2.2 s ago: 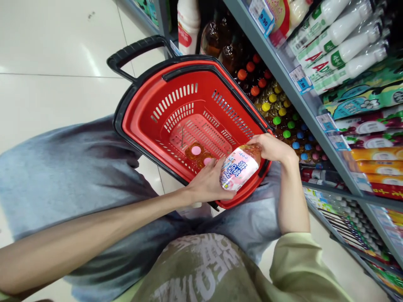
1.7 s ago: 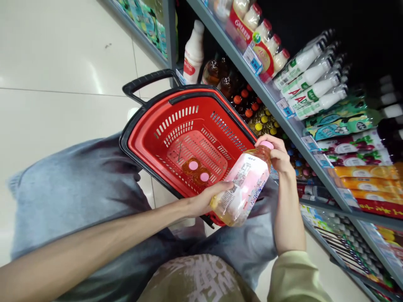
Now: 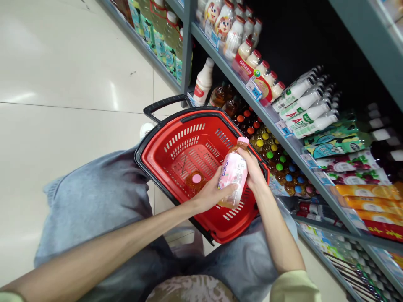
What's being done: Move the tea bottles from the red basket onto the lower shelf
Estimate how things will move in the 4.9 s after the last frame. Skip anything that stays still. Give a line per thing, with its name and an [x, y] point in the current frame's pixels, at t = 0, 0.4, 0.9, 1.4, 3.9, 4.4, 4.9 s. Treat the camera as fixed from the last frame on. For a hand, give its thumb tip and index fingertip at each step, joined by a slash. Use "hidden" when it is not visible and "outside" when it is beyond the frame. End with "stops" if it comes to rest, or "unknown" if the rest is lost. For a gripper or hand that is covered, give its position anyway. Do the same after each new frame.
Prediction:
pink-capped peach tea bottle: [233, 174] [235, 175] [234, 173] [235, 179] [310, 193] [295, 257] [261, 286]
left hand: [237, 185]/[231, 166] [231, 195]/[223, 162] [225, 193]/[223, 160] [225, 199]/[226, 165] [215, 204]/[219, 198] [210, 202]/[215, 201] [207, 211]/[215, 206]
right hand: [237, 149]/[235, 149] [245, 153]/[241, 154] [245, 154]/[243, 154] [252, 157]/[256, 170] [348, 193]/[347, 200] [300, 249]/[300, 261] [271, 280]/[267, 293]

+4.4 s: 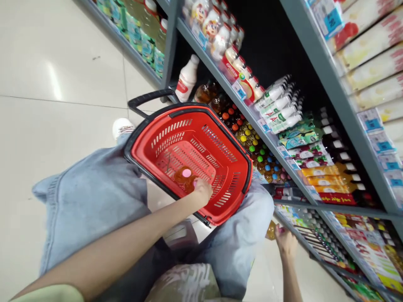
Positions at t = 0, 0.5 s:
pink-capped peach tea bottle: [275, 231] [250, 262]
right hand: [278, 224]/[278, 233] [257, 255]/[254, 266]

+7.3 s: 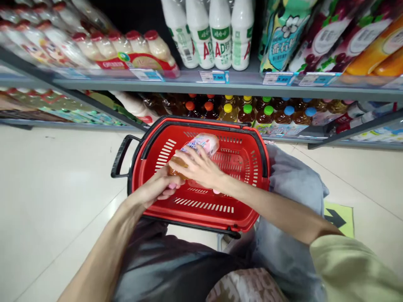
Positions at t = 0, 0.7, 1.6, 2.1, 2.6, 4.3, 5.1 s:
pink-capped peach tea bottle: [194, 154] [203, 147] [207, 159] [211, 164] [204, 165] [206, 163] [223, 158]
right hand: [195, 172]/[170, 163] [202, 126]/[209, 118] [223, 116]/[217, 120] [220, 123]/[212, 129] [217, 117]/[211, 123] unknown

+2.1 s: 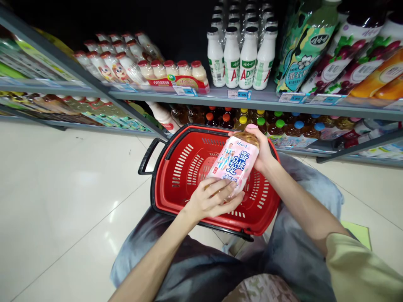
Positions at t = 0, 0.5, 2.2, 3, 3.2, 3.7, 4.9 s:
pink-capped peach tea bottle: [236, 163] [231, 162] [227, 164] [244, 159] [252, 157] [294, 136] [338, 156]
left hand: [236, 192]/[241, 199] [232, 193]/[227, 179] [213, 181]/[219, 164] [230, 173]/[231, 163] [231, 173]/[235, 161] [236, 186]/[239, 183] [239, 180]/[242, 178]

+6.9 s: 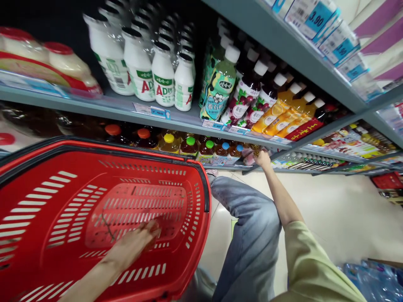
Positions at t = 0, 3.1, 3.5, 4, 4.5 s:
pink-capped peach tea bottle: [151, 230] [197, 209] [183, 224] [186, 214] [189, 216]
left hand: [131, 242]/[158, 230] [153, 251]/[184, 261] [176, 256]/[160, 211] [159, 243]/[168, 211] [167, 242]/[166, 213]
right hand: [254, 156]/[257, 152] [223, 161]/[207, 157] [237, 162]/[224, 164] [217, 163]/[212, 165] [217, 173]/[221, 180]

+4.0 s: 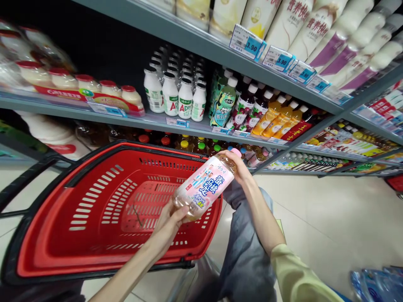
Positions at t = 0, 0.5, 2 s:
pink-capped peach tea bottle: [207, 185] [206, 193] [267, 169]
left hand: [190, 204]/[190, 193] [192, 211]/[187, 198] [198, 239]/[196, 234]
right hand: [225, 153]/[221, 156] [225, 164]/[228, 170] [271, 163]/[276, 164]

